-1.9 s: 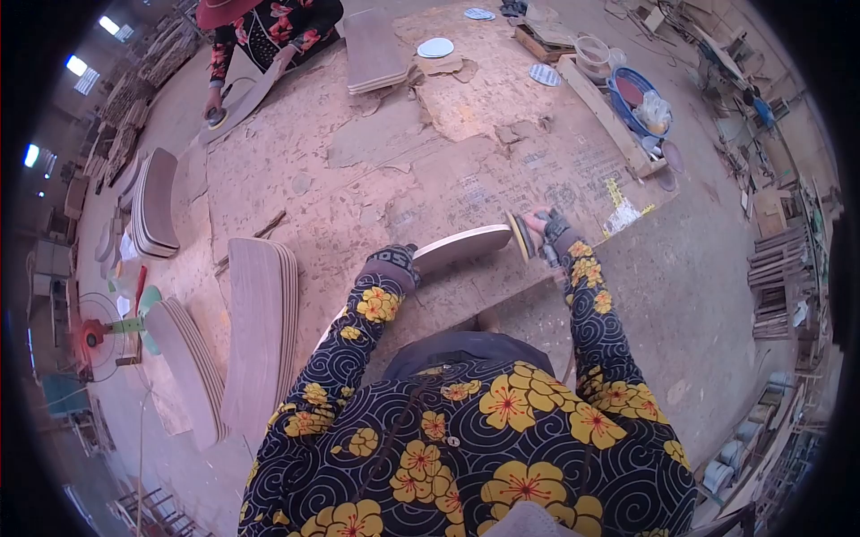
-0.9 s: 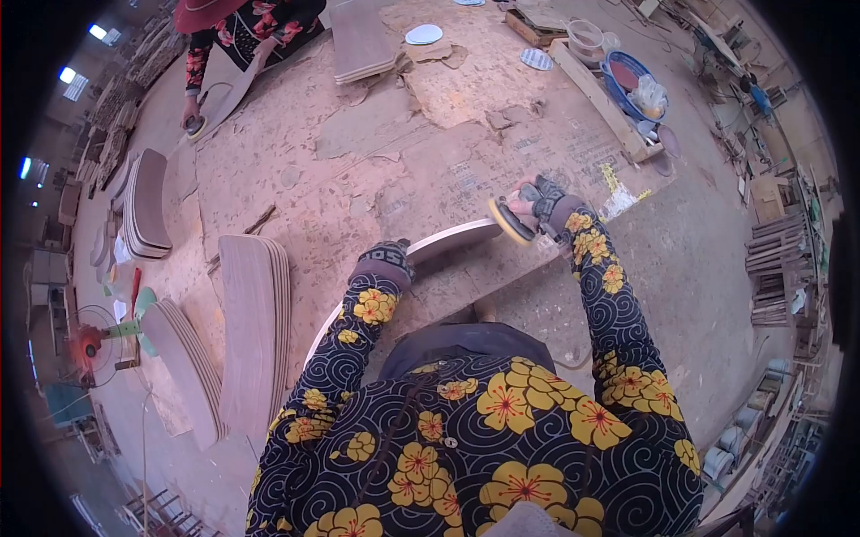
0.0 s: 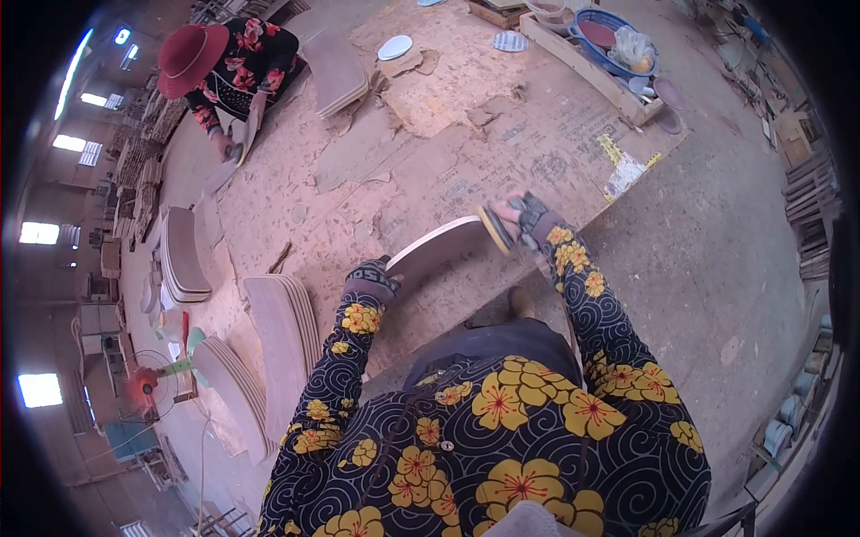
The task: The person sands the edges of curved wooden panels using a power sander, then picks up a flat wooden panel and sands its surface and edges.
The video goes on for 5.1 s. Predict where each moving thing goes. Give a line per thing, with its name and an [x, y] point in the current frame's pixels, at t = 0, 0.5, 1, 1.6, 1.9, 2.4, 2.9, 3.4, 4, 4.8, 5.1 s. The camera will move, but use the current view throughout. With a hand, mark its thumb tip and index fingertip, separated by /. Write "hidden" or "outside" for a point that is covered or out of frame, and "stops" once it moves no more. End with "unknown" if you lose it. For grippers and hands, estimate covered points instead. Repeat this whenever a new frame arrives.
curved wooden panel: [414, 259] [417, 280] [420, 275] [421, 279] [426, 287] [426, 287] [418, 293] [407, 316] [386, 299] [391, 286] [398, 277]
power sander with yellow pad: [503, 226] [447, 257] [497, 227] [494, 215] [481, 245] [520, 236] [438, 271] [419, 295] [387, 287] [416, 252] [498, 225]
left hand: [400, 277]/[384, 259] [406, 287]/[398, 274] [408, 286]/[399, 274] [411, 291]/[399, 279] [416, 302]/[407, 287] [418, 302]/[409, 287] [407, 301]/[401, 289] [394, 326]/[388, 314] [379, 311]/[371, 300] [373, 307]/[367, 288] [374, 306]/[366, 285]
right hand: [498, 213]/[503, 202] [439, 255]/[444, 232] [488, 222]/[491, 200] [483, 208]/[489, 188] [471, 250]/[476, 219] [511, 224]/[514, 210] [428, 275]/[437, 243] [406, 293]/[421, 265] [381, 292]/[394, 268] [409, 259]/[423, 234] [494, 212]/[510, 197]

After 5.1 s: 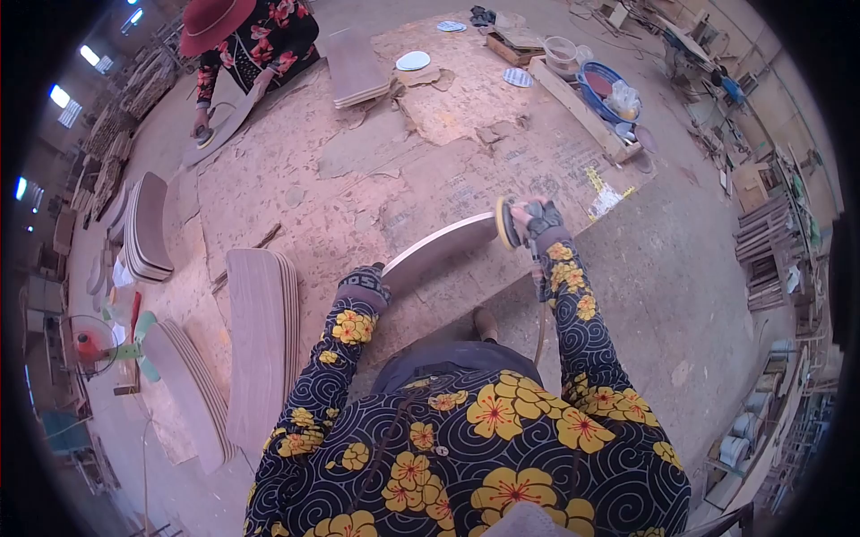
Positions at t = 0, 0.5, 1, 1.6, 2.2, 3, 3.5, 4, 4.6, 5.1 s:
curved wooden panel: [414, 260] [412, 267] [411, 256] [454, 256] [469, 265] [464, 284] stops
power sander with yellow pad: [515, 222] [507, 219] [520, 233] [586, 283] [534, 337] [523, 320] [528, 311] [540, 300] [525, 300] [507, 326]
left hand: [387, 287]/[377, 267] [392, 290]/[379, 271] [384, 283]/[372, 262] [437, 269]/[451, 254] [482, 255]/[479, 221] [482, 259]/[464, 247] stops
right hand: [516, 209]/[525, 200] [505, 206]/[507, 192] [517, 215]/[518, 215] [588, 275]/[606, 269] [530, 340]/[555, 334] [516, 319]/[538, 315] [525, 308]/[536, 310] [539, 295]/[550, 298] [520, 300]/[533, 300] [498, 330]/[523, 325]

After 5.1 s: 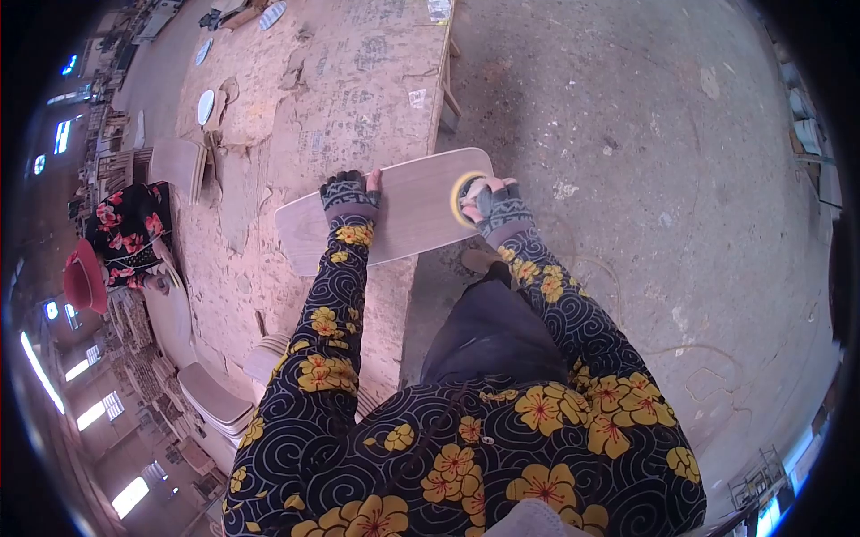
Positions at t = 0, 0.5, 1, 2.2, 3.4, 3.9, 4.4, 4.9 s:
power sander with yellow pad: [474, 199] [502, 200] [456, 210] [466, 153] [476, 202] [493, 164] [491, 155] [496, 203]
right hand: [471, 211]/[488, 183] [493, 208]/[512, 183] [451, 226]/[458, 197] [454, 158]/[473, 136] [469, 206]/[479, 195] [481, 166]/[490, 156] [479, 159]/[495, 139] [487, 205]/[508, 188]

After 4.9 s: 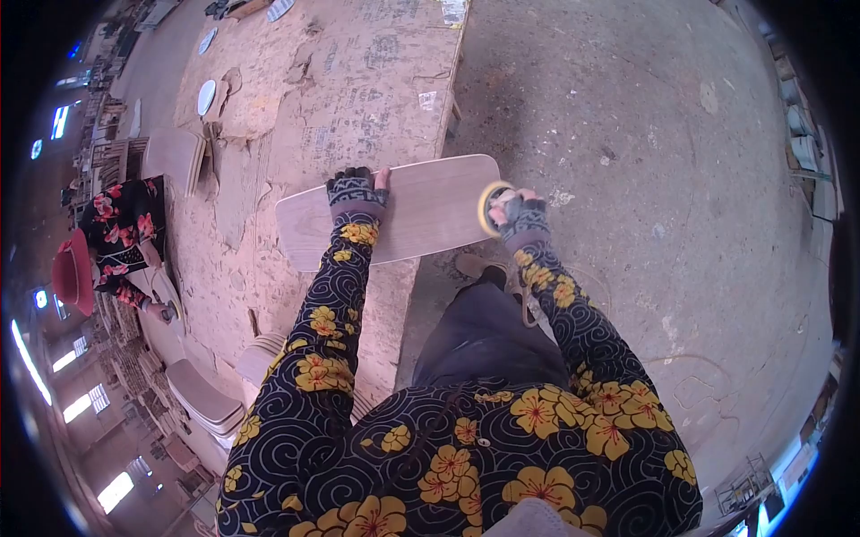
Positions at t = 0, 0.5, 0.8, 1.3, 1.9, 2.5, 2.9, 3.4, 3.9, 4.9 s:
curved wooden panel: [394, 211] [396, 210] [397, 210] [408, 209] [406, 208] [411, 208] [412, 205] [413, 207] [416, 205] [408, 206]
power sander with yellow pad: [501, 209] [472, 229] [492, 205] [512, 180] [502, 193] [511, 206] [505, 211] [510, 244] [505, 257] [523, 231]
right hand: [493, 211]/[513, 195] [465, 241]/[478, 224] [488, 219]/[497, 200] [511, 171]/[521, 163] [502, 189]/[513, 174] [516, 187]/[520, 186] [504, 212]/[514, 211] [519, 234]/[521, 234] [493, 265]/[521, 256] [517, 237]/[541, 225]

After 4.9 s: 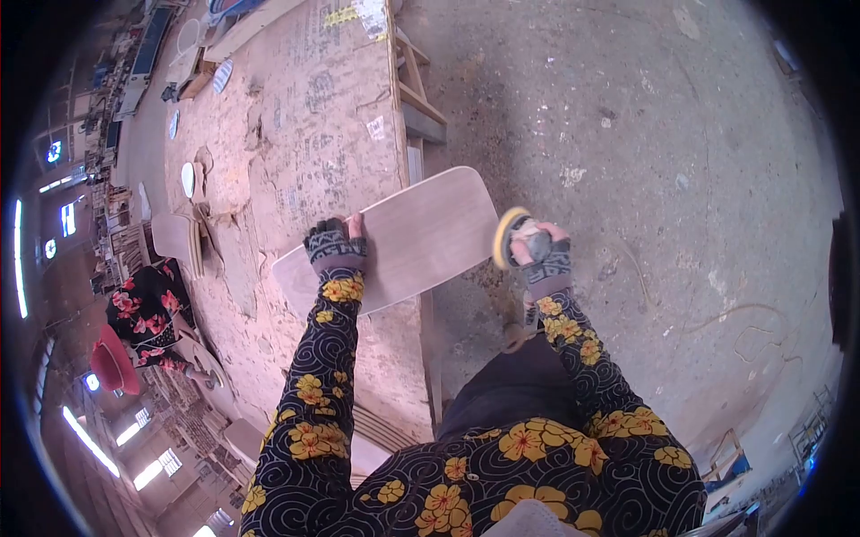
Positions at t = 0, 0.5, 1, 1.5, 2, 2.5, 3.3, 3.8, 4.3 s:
curved wooden panel: [390, 244] [388, 245] [390, 247] [389, 245] [372, 244] [346, 207] [353, 217] stops
power sander with yellow pad: [519, 239] [486, 196] [471, 176] [516, 231] [642, 282] [543, 233] [442, 188] [425, 179] [425, 142]
left hand: [358, 215]/[341, 223] [356, 218]/[342, 223] [358, 222]/[343, 226] [358, 217]/[342, 223] [351, 210]/[322, 214] [365, 252]/[342, 247] [335, 182]/[317, 176] stops
right hand: [514, 247]/[538, 225] [482, 204]/[496, 177] [471, 189]/[471, 165] [503, 236]/[503, 234] [637, 279]/[652, 268] [538, 247]/[564, 211] [434, 198]/[442, 169] [422, 184]/[436, 154] [412, 150]/[434, 124]

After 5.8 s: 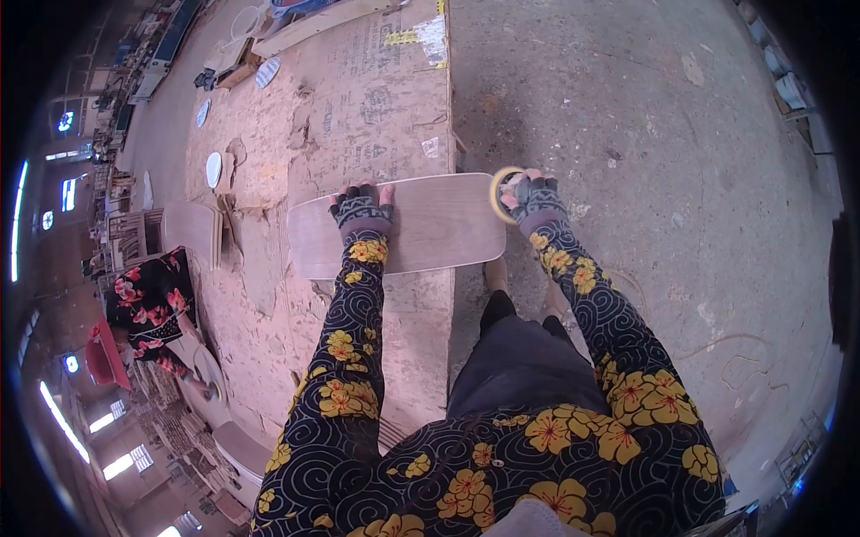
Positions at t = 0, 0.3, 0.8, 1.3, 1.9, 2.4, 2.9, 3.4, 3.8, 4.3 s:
power sander with yellow pad: [512, 195] [503, 198] [469, 180] [513, 229] [478, 252] [505, 228] [505, 226] [461, 210] [493, 233] [486, 238]
right hand: [508, 203]/[517, 177] [497, 202]/[514, 177] [458, 185]/[477, 163] [506, 241]/[519, 213] [475, 267]/[486, 246] [496, 234]/[506, 224] [499, 234]/[503, 217] [459, 227]/[462, 195] [488, 242]/[496, 224] [477, 254]/[491, 226]

